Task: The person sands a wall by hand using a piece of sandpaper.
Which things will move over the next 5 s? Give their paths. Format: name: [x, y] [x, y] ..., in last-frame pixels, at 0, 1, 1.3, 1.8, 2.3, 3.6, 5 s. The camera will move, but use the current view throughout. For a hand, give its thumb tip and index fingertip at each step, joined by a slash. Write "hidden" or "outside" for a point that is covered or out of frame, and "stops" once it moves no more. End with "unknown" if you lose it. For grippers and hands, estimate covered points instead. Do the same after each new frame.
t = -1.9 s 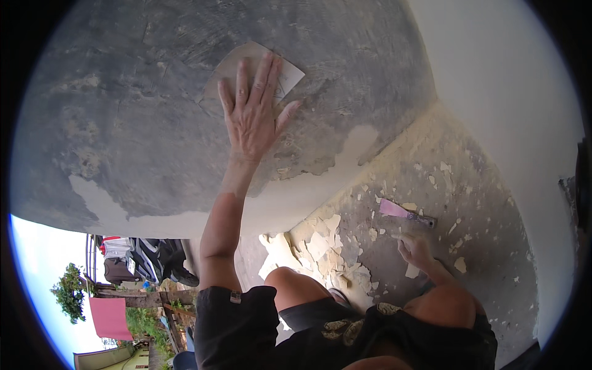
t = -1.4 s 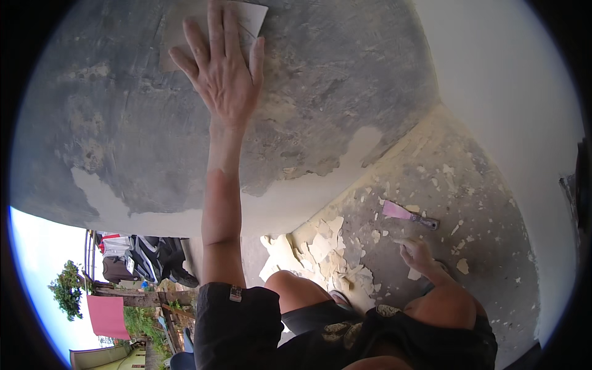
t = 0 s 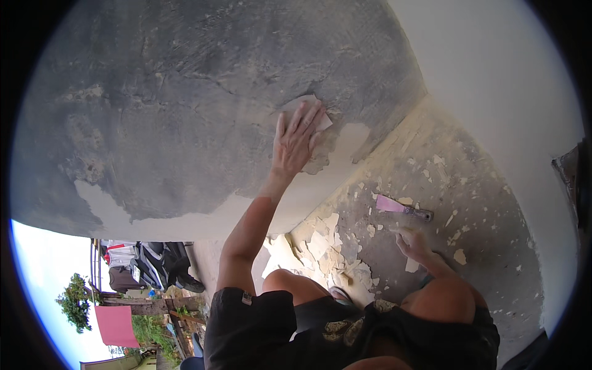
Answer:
piece of sandpaper: [305, 116] [258, 89] [316, 113] [318, 113] [328, 117] [353, 70] [329, 121]
left hand: [322, 134]/[323, 109] [292, 99]/[279, 71] [335, 131]/[331, 105] [339, 133]/[335, 105] [343, 136]/[346, 113] [358, 95]/[363, 66] [342, 143]/[345, 114]

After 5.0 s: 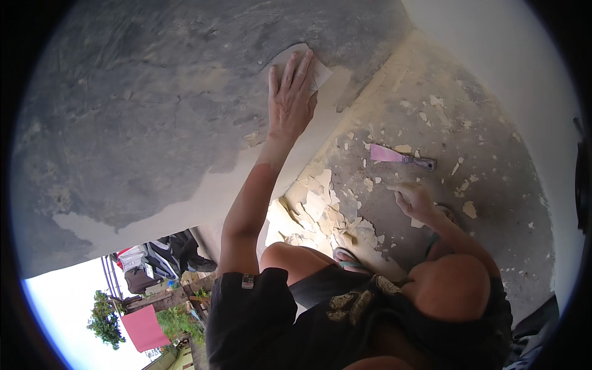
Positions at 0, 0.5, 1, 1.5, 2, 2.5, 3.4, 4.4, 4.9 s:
piece of sandpaper: [297, 70] [320, 70] [322, 81] [311, 109] [309, 127] [298, 128] [289, 147] [383, 91] [339, 58]
left hand: [317, 93]/[314, 59] [342, 93]/[339, 63] [343, 96]/[334, 68] [335, 114]/[316, 95] [333, 127]/[308, 115] [313, 112]/[281, 128] [289, 135]/[295, 128] [322, 168]/[318, 147] [280, 191]/[279, 180]
right hand: [398, 194]/[392, 188] [401, 190]/[395, 183] [408, 189]/[401, 182] [409, 189]/[402, 181] [410, 184]/[403, 178] [416, 186]/[409, 178] [397, 160]/[391, 158] [367, 78]/[369, 77] [325, 64]/[339, 46]

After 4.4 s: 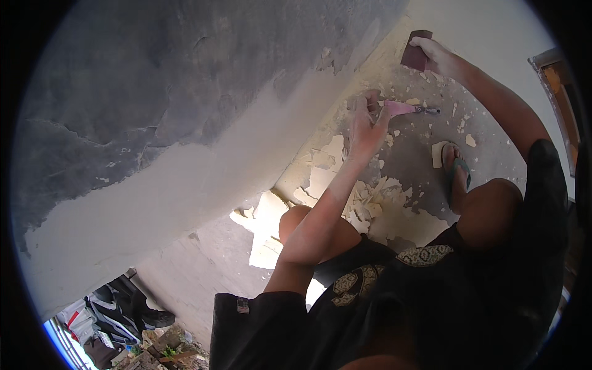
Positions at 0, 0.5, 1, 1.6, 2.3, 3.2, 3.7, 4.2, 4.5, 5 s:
piece of sandpaper: [416, 52] [386, 19] [367, 49] [322, 98] [379, 38] [343, 69] [366, 64] [342, 71] [337, 82] [329, 78]
left hand: [387, 107]/[370, 92] [327, 146]/[320, 134] [335, 147]/[333, 138] [317, 133]/[317, 128] [320, 154]/[321, 149] [315, 148]/[318, 140] [303, 146]/[304, 140] [316, 155]/[319, 147] [318, 145]/[317, 138] [312, 154]/[313, 148]
right hand: [407, 39]/[401, 41] [377, 20]/[382, 12] [344, 68]/[355, 52] [308, 109]/[316, 89] [389, 25]/[384, 20] [335, 71]/[344, 51] [321, 82]/[337, 59] [329, 74]/[337, 58] [328, 88]/[332, 72] [308, 89]/[324, 67]

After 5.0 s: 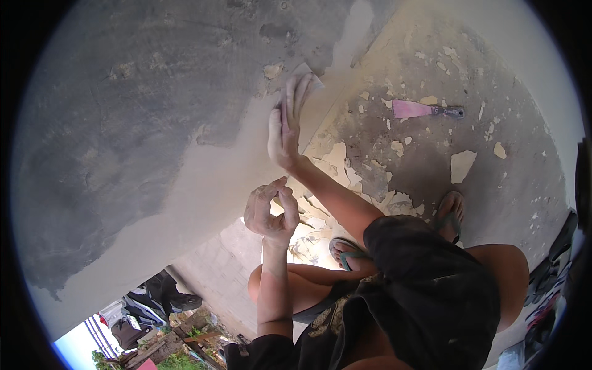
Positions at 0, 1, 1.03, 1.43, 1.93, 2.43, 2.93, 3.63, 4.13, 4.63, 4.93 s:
piece of sandpaper: [299, 90] [272, 97] [284, 90] [312, 76] [351, 64] [340, 46] [330, 52] [338, 49] [352, 38] [362, 17] [318, 87]
left hand: [281, 186]/[281, 181] [272, 183]/[271, 178] [273, 184]/[272, 179] [271, 183]/[270, 178] [267, 183]/[265, 181] [266, 187]/[266, 182] [277, 180]/[277, 176] [281, 183]/[281, 180] [287, 177]/[288, 172] [290, 177]/[293, 170] [295, 169]/[297, 164]
right hand: [274, 108]/[292, 77] [264, 127]/[255, 105] [272, 120]/[265, 97] [286, 101]/[286, 75] [333, 69]/[335, 56] [316, 62]/[322, 42] [319, 66]/[322, 48] [316, 64]/[323, 41] [333, 50]/[343, 33] [340, 24]/[340, 11] [313, 90]/[318, 65]

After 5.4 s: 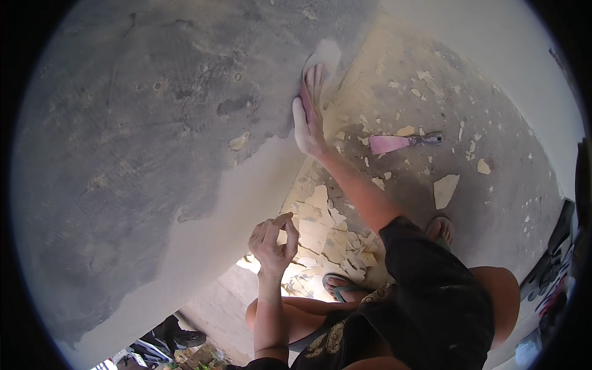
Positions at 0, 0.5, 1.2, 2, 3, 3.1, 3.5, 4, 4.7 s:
piece of sandpaper: [303, 105] [313, 72] [298, 133] [329, 66] [305, 120] [295, 134] [286, 154] [295, 135] [345, 71]

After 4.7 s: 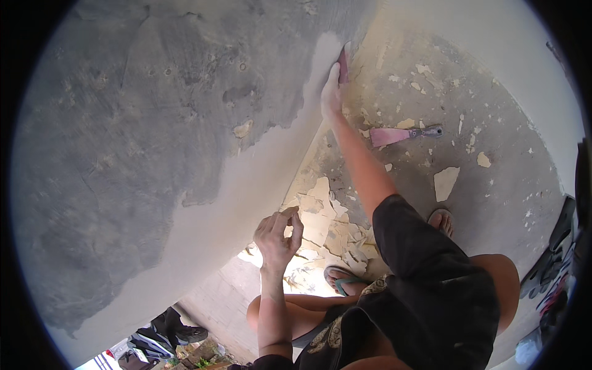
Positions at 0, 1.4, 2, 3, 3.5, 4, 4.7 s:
piece of sandpaper: [343, 65] [323, 72] [301, 95] [348, 45] [335, 51] [291, 42] [295, 47]
left hand: [292, 215]/[295, 209] [296, 209]/[298, 204] stops
right hand: [330, 76]/[334, 64] [321, 72]/[321, 57] [302, 93]/[302, 70] [331, 50]/[330, 36] [328, 56]/[330, 39] [325, 57]/[327, 37] [304, 59]/[306, 35]

